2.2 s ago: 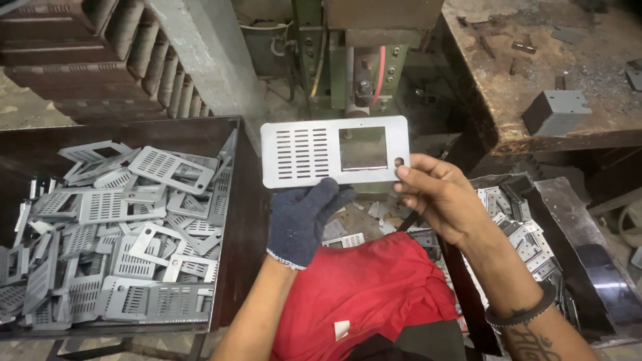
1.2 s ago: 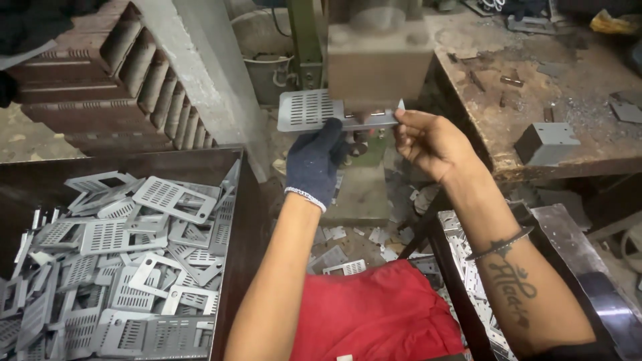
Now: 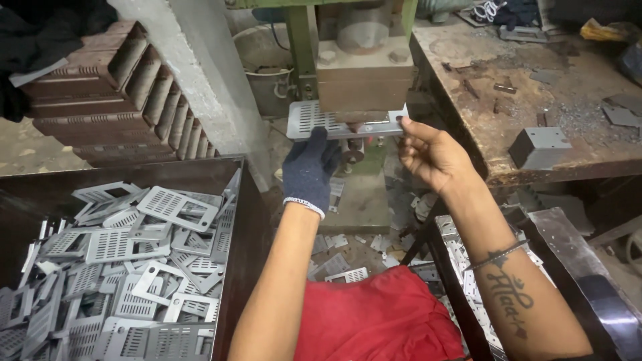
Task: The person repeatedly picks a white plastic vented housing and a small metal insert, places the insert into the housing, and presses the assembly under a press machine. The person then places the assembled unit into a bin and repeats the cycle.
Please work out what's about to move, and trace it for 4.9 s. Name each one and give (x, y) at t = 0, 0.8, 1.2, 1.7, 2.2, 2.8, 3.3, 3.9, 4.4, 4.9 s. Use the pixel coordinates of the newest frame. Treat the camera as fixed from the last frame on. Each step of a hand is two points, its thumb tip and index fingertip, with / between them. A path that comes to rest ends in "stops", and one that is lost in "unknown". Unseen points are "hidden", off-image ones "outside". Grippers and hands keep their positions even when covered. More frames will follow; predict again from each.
white vented panel: (343, 120) (327, 122) (309, 133) (327, 310) (316, 331) (364, 208) (365, 209) (375, 206) (375, 206) (385, 200)
small gray cover plate: hidden hidden hidden (549, 138) (553, 139) (372, 227) (367, 228) (373, 226) (374, 226) (383, 221)
left hand: (319, 133)/(319, 128) (296, 134)/(297, 137) (292, 139)/(300, 138) (307, 298)/(319, 288) (303, 349)/(310, 332) (346, 241)/(349, 220) (350, 242)/(353, 221) (354, 239)/(361, 228) (354, 239)/(361, 228) (363, 233)/(370, 220)
right hand: (407, 121)/(410, 127) (385, 125)/(387, 129) (479, 127)/(487, 130) (533, 146)/(583, 139) (538, 142)/(583, 133) (384, 249)/(397, 211) (392, 222)/(400, 193) (397, 209)/(392, 204) (399, 210)/(393, 204) (407, 205)/(403, 198)

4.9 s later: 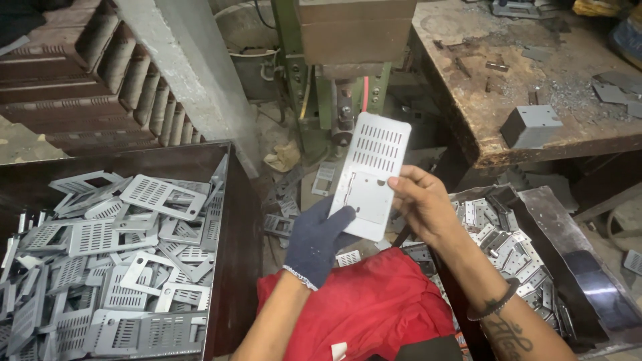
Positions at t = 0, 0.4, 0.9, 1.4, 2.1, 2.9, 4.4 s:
white vented panel: (370, 176) (385, 162) (379, 162) (350, 112) (348, 122) (349, 121) (350, 112)
small gray cover plate: (368, 198) (380, 186) (374, 185) (352, 122) (354, 124) (355, 117) (355, 110)
left hand: (347, 210)/(355, 197) (355, 198)/(365, 186) (349, 195)/(359, 183) (331, 134)/(336, 127) (331, 134)/(340, 132) (332, 134)/(330, 128) (333, 123)/(328, 116)
right hand: (392, 181)/(388, 175) (410, 170)/(403, 161) (405, 167)/(397, 158) (379, 105)/(373, 101) (379, 103)/(377, 102) (380, 98)/(385, 95) (380, 86)/(373, 84)

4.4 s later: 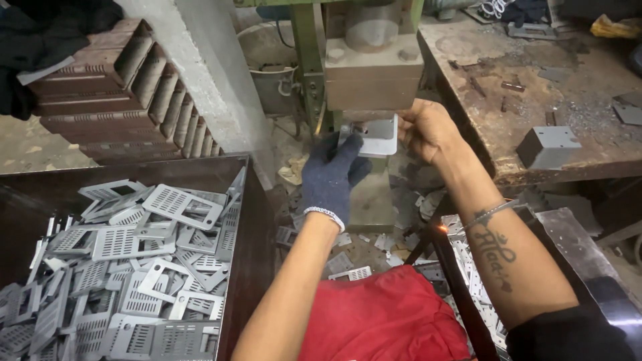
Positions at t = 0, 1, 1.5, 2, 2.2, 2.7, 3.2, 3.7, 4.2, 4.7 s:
white vented panel: (369, 130) (245, 236) (210, 266) (132, 211) (205, 214) (319, 239) (310, 226) (338, 234) (348, 227) (349, 225)
small metal hinge: hidden hidden hidden hidden hidden hidden hidden hidden (413, 215) (366, 239)
left hand: (353, 141)/(348, 134) (198, 226)/(202, 226) (224, 264)/(224, 266) (96, 251)/(130, 242) (229, 257)/(235, 236) (281, 252)/(300, 236) (313, 246)/(316, 227) (335, 253)/(337, 234) (350, 251)/(351, 234) (347, 250)/(347, 233)

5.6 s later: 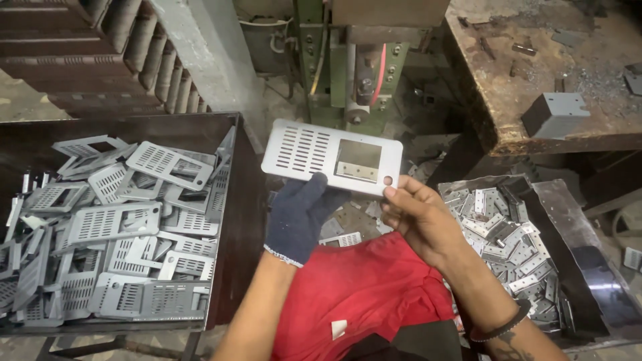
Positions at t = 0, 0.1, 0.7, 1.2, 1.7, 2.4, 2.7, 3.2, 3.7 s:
white vented panel: (332, 157) (331, 154) (328, 149) (333, 128) (348, 67) (349, 68) (362, 66) (363, 74) (342, 66)
small metal hinge: (357, 171) (357, 170) (356, 166) (361, 144) (369, 78) (377, 78) (381, 78) (384, 84) hidden
left hand: (317, 179)/(323, 163) (318, 178)/(324, 162) (315, 176)/(321, 167) (320, 154)/(324, 143) (335, 76)/(337, 75) (326, 89)/(325, 87) (324, 67)/(334, 70) (324, 71)/(333, 82) (304, 62)/(310, 73)
right hand: (390, 190)/(386, 187) (390, 189)/(386, 186) (393, 186)/(390, 183) (401, 167)/(395, 165) (408, 86)/(413, 90) (410, 85)/(415, 90) (416, 90)/(424, 97) (427, 97)/(424, 99) (397, 90)/(396, 91)

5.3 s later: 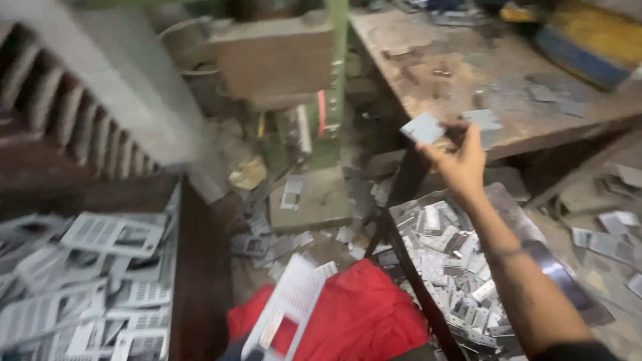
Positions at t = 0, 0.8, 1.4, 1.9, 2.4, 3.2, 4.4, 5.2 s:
white vented panel: (285, 311) (298, 208) (311, 206) (310, 202) (295, 204) (289, 220) (305, 200) (310, 197)
small metal hinge: (271, 326) (280, 223) (288, 220) (287, 216) (287, 214) (277, 237) (285, 217) (290, 214)
small gray cover plate: (423, 129) (300, 225) (308, 226) (307, 223) (314, 228) hidden hidden hidden
small gray cover plate: hidden hidden hidden hidden hidden (471, 118) (306, 221) (310, 220)
left hand: (250, 326)/(260, 311) (273, 246)/(285, 232) (279, 242)/(288, 226) (278, 240)/(287, 226) (284, 234)/(288, 223) (274, 261)/(277, 244) (282, 238)/(291, 225) (287, 237)/(294, 227)
right hand: (421, 146)/(450, 127) (318, 232)/(332, 190) (331, 211)/(330, 206) (331, 208)/(329, 203) (335, 216)/(332, 223) (458, 128)/(496, 118) (317, 240)/(332, 189) (335, 204)/(330, 197)

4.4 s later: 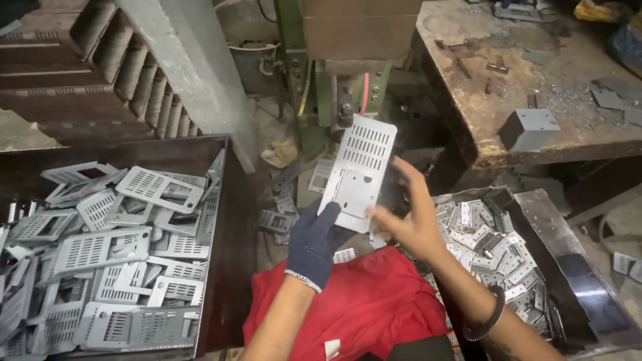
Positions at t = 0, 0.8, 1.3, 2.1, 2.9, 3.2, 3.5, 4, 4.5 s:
white vented panel: (357, 172) (362, 171) (362, 173) (363, 170) (359, 112) (354, 117) stops
small metal hinge: (336, 187) (340, 185) (340, 186) (340, 183) (335, 111) (332, 114) (332, 116) (333, 113) (333, 110)
small gray cover plate: (355, 194) (359, 193) (359, 194) (359, 192) (358, 121) (357, 121) (355, 122) (362, 116) (359, 113)
left hand: (331, 206)/(340, 196) (336, 206)/(342, 198) (334, 206)/(342, 198) (335, 203)/(343, 197) (330, 130)/(338, 125) (328, 129)/(333, 126) (327, 130)/(333, 126) (336, 119)/(339, 118) (330, 125)/(331, 121)
right hand: (366, 213)/(388, 164) (386, 182)/(381, 175) (384, 182)/(382, 176) (385, 181)/(384, 176) (388, 111)/(382, 109) (385, 109)/(378, 106) (385, 110)/(380, 107) (388, 97)/(383, 95) (387, 96)/(383, 93)

